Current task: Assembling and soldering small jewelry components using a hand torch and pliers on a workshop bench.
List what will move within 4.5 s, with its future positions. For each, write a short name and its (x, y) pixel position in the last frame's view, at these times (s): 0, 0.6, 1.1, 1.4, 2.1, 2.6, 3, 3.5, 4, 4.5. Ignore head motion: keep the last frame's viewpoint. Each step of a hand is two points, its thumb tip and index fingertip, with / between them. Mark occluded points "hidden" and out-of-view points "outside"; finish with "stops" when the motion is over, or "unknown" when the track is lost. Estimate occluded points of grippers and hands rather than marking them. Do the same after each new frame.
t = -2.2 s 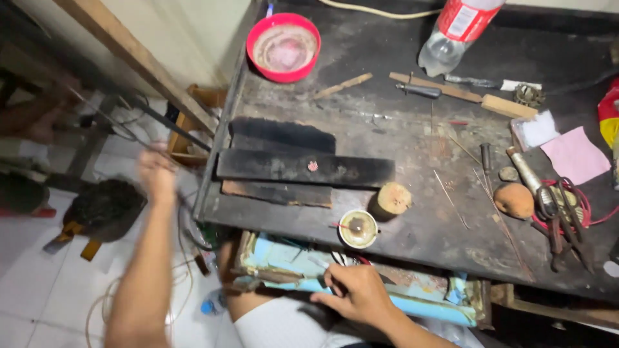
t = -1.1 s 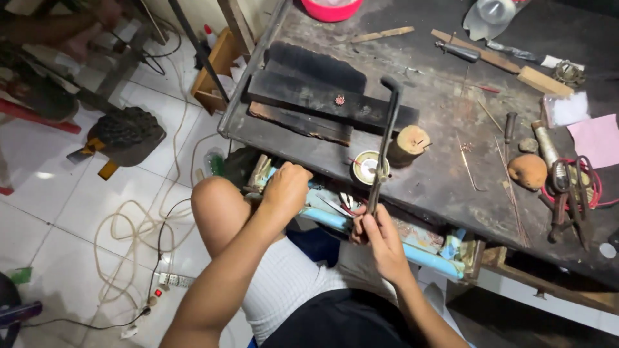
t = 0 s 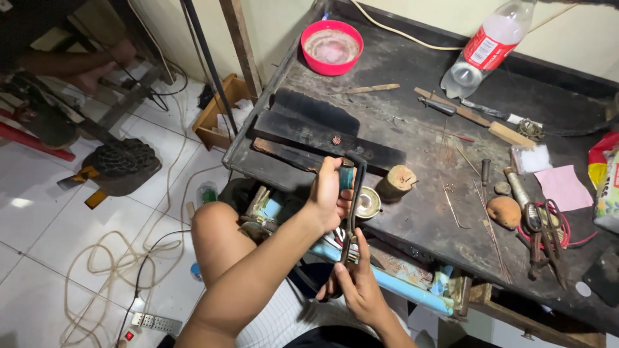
metal gas hand torch: (349, 230) (348, 217) (326, 204) (310, 202) (312, 200) (309, 207) (312, 205) (301, 204) (313, 210) (317, 209)
left hand: (337, 159)/(346, 182) (332, 172)/(344, 184) (326, 232)/(327, 230) (308, 230)/(301, 204) (310, 219)/(308, 205) (306, 228)/(303, 215) (307, 225)/(305, 211) (297, 226)/(296, 211) (308, 231)/(308, 218) (311, 231)/(312, 218)
right hand: (338, 271)/(357, 230) (330, 262)/(355, 221) (317, 269)/(336, 216) (359, 262)/(355, 241) (288, 297)/(292, 298) (337, 299)/(330, 287) (371, 262)/(372, 272) (395, 254)/(390, 257) (404, 247)/(404, 258) (401, 247)/(400, 256)

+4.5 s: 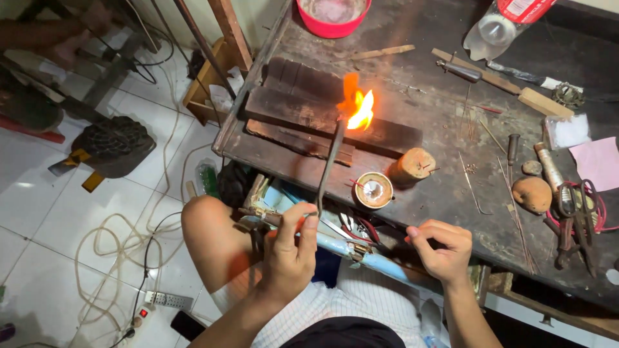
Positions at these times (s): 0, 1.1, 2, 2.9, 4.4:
metal gas hand torch: (320, 198) (320, 197) (316, 192) (310, 190) (304, 185)
left hand: (314, 222)/(314, 208) (314, 222)/(313, 208) (310, 217)/(311, 202) (305, 213)/(307, 197) (296, 205)/(300, 190)

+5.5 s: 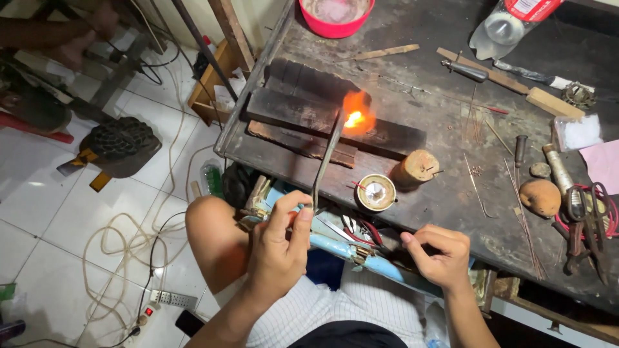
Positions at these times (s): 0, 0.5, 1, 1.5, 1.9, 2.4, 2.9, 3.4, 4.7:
metal gas hand torch: (315, 191) (298, 183) (314, 194) (316, 192) (284, 164) (292, 186) (343, 197) (330, 185) (312, 169)
left hand: (309, 214)/(311, 200) (289, 204)/(292, 187) (307, 220)/(310, 202) (309, 214)/(311, 198) (274, 175)/(275, 159) (285, 209)/(286, 189) (332, 238)/(340, 210) (321, 208)/(325, 197) (298, 181)/(308, 170)

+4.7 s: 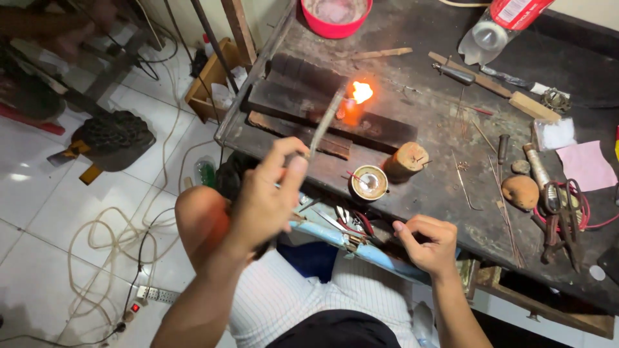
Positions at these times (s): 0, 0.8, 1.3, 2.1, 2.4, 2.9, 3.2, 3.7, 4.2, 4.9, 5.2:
metal gas hand torch: (311, 152) (330, 185) (279, 136) (335, 187) (311, 153) (286, 169) (324, 181) (271, 148) (271, 154) (294, 169) (295, 172)
left hand: (297, 162)/(308, 153) (327, 210)/(337, 196) (260, 140)/(266, 125) (327, 218)/(335, 196) (298, 165)/(308, 160) (273, 183)/(277, 168) (317, 202)/(326, 187) (252, 158)/(257, 144) (251, 165)/(257, 149) (281, 185)/(289, 175) (282, 187)/(290, 178)

